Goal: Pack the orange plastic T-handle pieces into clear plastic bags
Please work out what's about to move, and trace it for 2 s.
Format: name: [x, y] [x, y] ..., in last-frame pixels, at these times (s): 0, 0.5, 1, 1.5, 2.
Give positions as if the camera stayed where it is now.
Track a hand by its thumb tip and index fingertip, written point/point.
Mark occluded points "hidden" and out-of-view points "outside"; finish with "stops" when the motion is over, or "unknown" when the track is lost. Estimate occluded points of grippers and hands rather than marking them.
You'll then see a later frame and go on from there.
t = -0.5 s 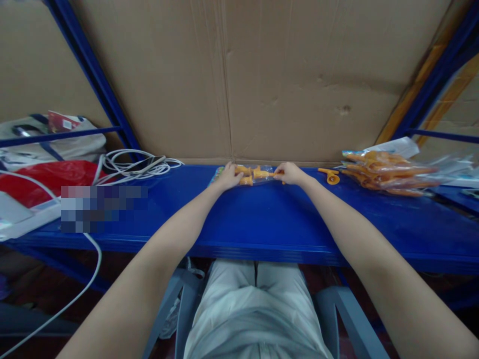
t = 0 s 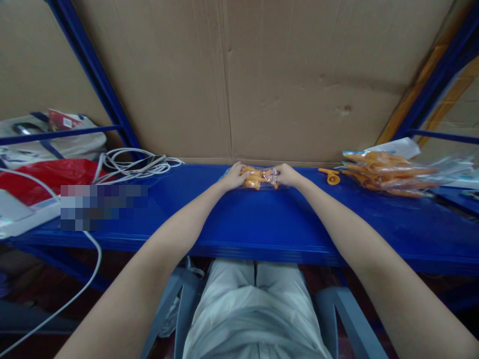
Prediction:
orange plastic T-handle piece: [330, 176] [330, 176] [330, 176] [310, 175] [292, 174]
left hand: [247, 172]/[247, 169] [233, 165]/[231, 168] [236, 172]/[239, 168] stops
right hand: [270, 179]/[266, 179] [270, 178]/[274, 185] [280, 172]/[272, 171] [310, 166]/[318, 169] [301, 178]/[295, 176]

